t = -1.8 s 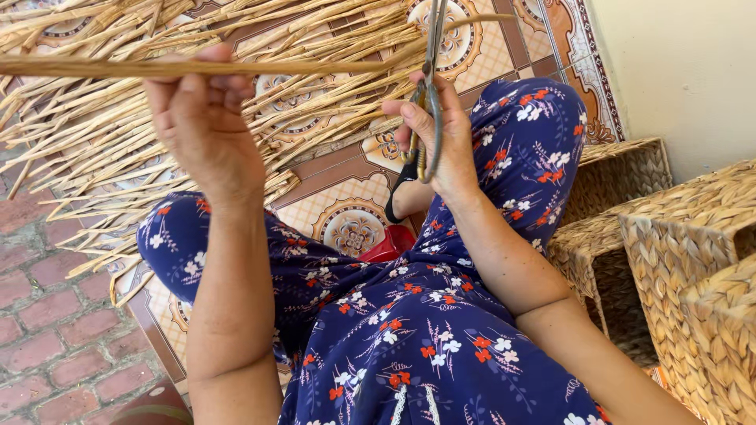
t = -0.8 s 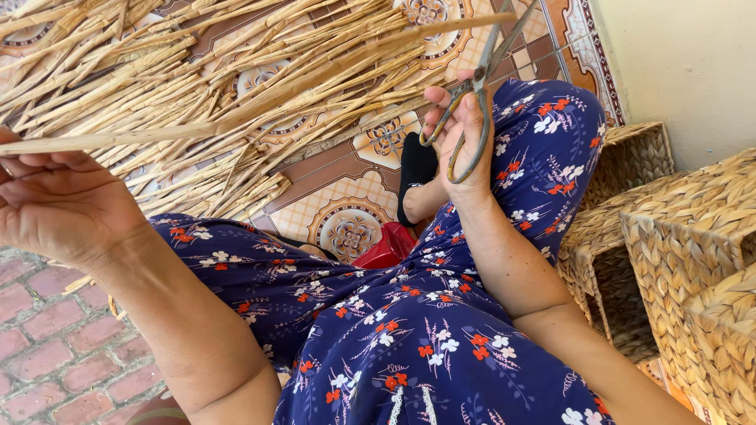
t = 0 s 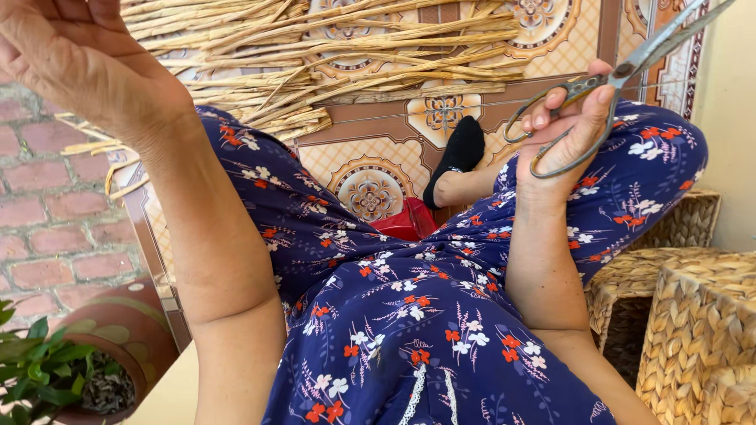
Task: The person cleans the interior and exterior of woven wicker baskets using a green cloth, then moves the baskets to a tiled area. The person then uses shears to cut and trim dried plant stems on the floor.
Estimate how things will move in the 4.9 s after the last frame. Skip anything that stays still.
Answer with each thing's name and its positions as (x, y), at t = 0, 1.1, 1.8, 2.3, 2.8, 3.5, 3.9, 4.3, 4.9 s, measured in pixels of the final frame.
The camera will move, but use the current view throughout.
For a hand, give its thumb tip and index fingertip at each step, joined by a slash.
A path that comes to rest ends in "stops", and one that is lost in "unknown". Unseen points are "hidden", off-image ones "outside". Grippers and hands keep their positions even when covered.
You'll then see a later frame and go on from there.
metal shears: (618, 76) (607, 48) (568, 41) (523, 30) (412, 74) (417, 87) (423, 57) outside outside
long dried plant stem: hidden (142, 187) (147, 121) stops
dried plant stem with wide end: hidden hidden hidden hidden hidden (248, 68) outside outside outside
left hand: outside (286, 172)/(281, 170) (245, 132)/(239, 135) (227, 60)/(216, 53) (244, 134)/(242, 124) (286, 71)/(285, 67) outside outside outside
right hand: (615, 96)/(594, 72) (603, 69)/(583, 51) (566, 58)/(548, 51) (516, 50)/(508, 38) (407, 89)/(405, 81) (407, 100)/(407, 85) (410, 90)/(415, 50) (463, 47)/outside (440, 65)/outside

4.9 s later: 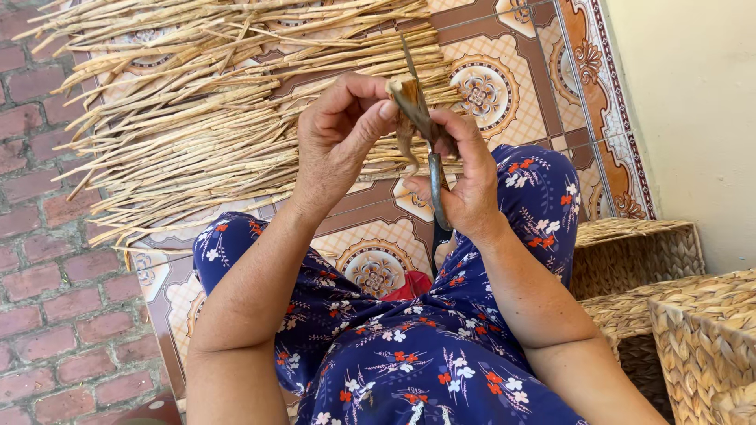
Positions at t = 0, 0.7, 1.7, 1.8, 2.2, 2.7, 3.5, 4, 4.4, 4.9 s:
metal shears: (430, 130) (427, 138) (440, 142) (446, 142) (491, 136) (566, 131) (599, 125) (588, 119) (529, 122) (489, 116)
dried plant stem with wide end: (403, 118) (401, 147) (416, 153) (423, 155) (466, 139) (511, 139) (508, 132) (496, 150) (478, 143) (449, 108)
left hand: (387, 111)/(391, 97) (392, 127)/(389, 109) (410, 122)/(405, 109) (415, 121)/(412, 111) (463, 151)/(470, 129) (491, 154)/(499, 132) (469, 153)/(478, 135) (470, 173)/(475, 159) (475, 141)/(479, 120) (442, 101)/(444, 85)
right hand: (403, 181)/(435, 116) (395, 188)/(430, 120) (408, 187)/(448, 127) (412, 186)/(455, 128) (449, 173)/(499, 127) (515, 149)/(565, 119) (552, 146)/(577, 121) (533, 144)/(576, 112) (483, 147)/(526, 108) (449, 156)/(494, 106)

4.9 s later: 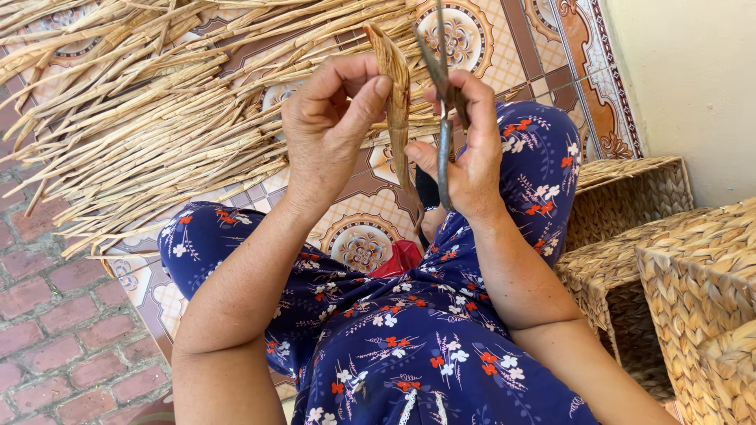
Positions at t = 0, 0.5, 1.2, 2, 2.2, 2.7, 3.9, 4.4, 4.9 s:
metal shears: (446, 94) (418, 99) (409, 109) (432, 100) (471, 79) (381, 92) (389, 87) (394, 111) (407, 101)
dried plant stem with wide end: (397, 94) (387, 92) (380, 101) (394, 99) (377, 104) (354, 132) (325, 101) (304, 84) (311, 75)
left hand: (386, 87)/(386, 67) (374, 80)/(373, 64) (372, 78)/(374, 66) (394, 90)/(394, 81) (384, 88)/(384, 80) (348, 76)/(366, 64) (330, 90)/(328, 86) (310, 93)/(308, 83) (327, 91)/(321, 64)
right hand: (407, 147)/(452, 81) (382, 149)/(422, 81) (375, 154)/(412, 91) (397, 140)/(432, 86) (416, 122)/(451, 72) (374, 152)/(365, 103) (352, 135)/(370, 82) (378, 168)/(392, 92) (384, 152)/(400, 91)

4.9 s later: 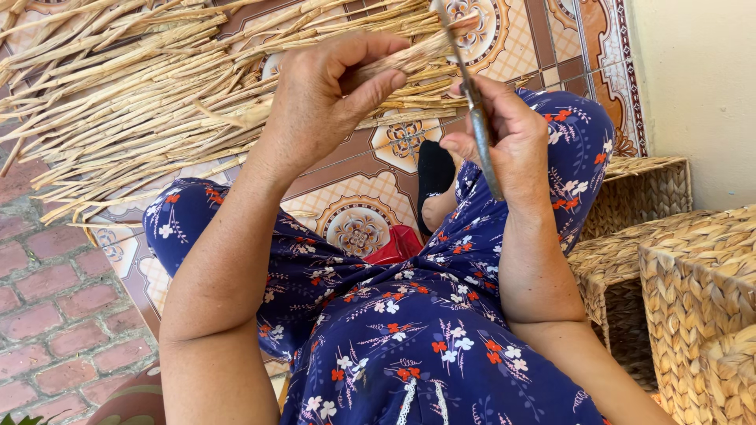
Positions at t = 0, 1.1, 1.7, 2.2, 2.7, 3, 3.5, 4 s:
metal shears: (471, 92) (552, 74) (567, 66) (599, 63) (563, 72) (553, 82) (553, 46) (527, 19)
dried plant stem with wide end: (408, 57) (474, 100) (475, 107) (277, 174) (111, 230) (199, 230) (193, 197) (193, 197)
dried plant stem: hidden hidden hidden hidden hidden hidden (197, 178) (186, 135)
left hand: (400, 74)/(397, 44) (452, 121)/(434, 109) (457, 124)/(439, 120) unknown
right hand: (439, 144)/(462, 80) (474, 112)/(523, 60) (496, 88)/(540, 60) (602, 61)/(584, 73) (583, 53)/(571, 62) (561, 58)/(557, 58) (544, 51)/(553, 32) (491, 50)/(503, 23)

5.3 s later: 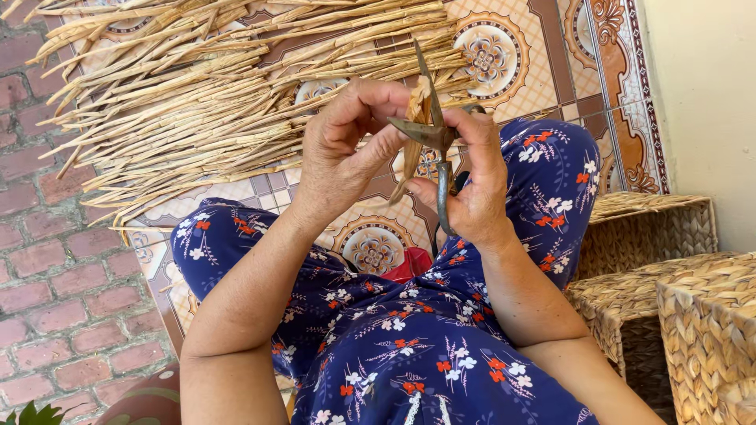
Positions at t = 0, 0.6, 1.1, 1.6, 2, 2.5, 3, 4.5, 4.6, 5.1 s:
metal shears: (441, 138) (433, 144) (435, 147) (469, 151) (505, 142) (598, 103) (561, 102) (466, 97) (455, 102) (462, 110)
dried plant stem: (415, 136) (404, 146) (401, 151) (436, 137) (460, 141) (241, 187) (175, 201) (140, 244) stops
dried plant stem: hidden hidden hidden hidden hidden hidden hidden hidden (340, 95) (403, 135)
left hand: (404, 132)/(404, 106) (397, 132)/(395, 111) (403, 135)/(400, 121) (442, 150)/(444, 134) (458, 148)/(462, 127) unknown
right hand: (403, 185)/(445, 116) (397, 192)/(437, 122) (403, 195)/(440, 127) (425, 189)/(470, 122) (455, 167)/(496, 124) (570, 128)/(580, 90) (577, 119)/(566, 94) (430, 136)/(452, 93) (413, 144)/(443, 92) (400, 143)/(441, 83)

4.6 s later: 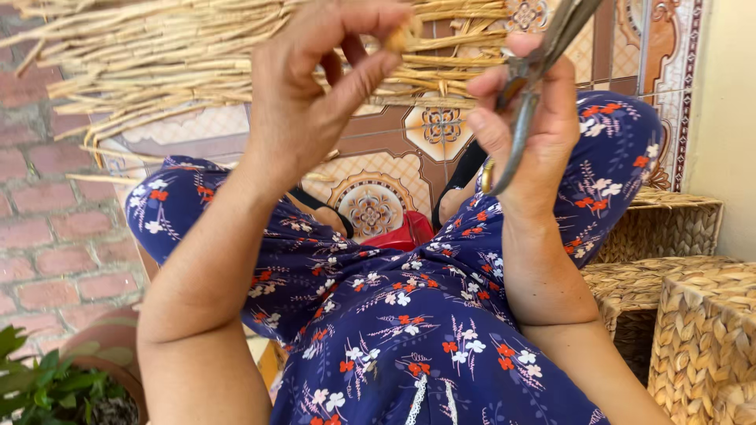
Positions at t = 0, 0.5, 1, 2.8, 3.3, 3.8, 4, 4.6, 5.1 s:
metal shears: (534, 68) (555, 81) (474, 89) outside (695, 127) (643, 131) (636, 129) (650, 84) (553, 65)
dried plant stem: (402, 35) (498, 95) (455, 73) (451, 64) (248, 129) (197, 145) (200, 156) (208, 156) hidden
dried plant stem: hidden hidden hidden hidden hidden hidden hidden (247, 88) outside
left hand: (385, 60)/(376, 33) (457, 113)/(448, 95) (421, 75)/(415, 56) outside unknown
right hand: (471, 112)/(519, 53) (467, 109)/(537, 41) (418, 154)/(479, 64) outside/(752, 101) unknown

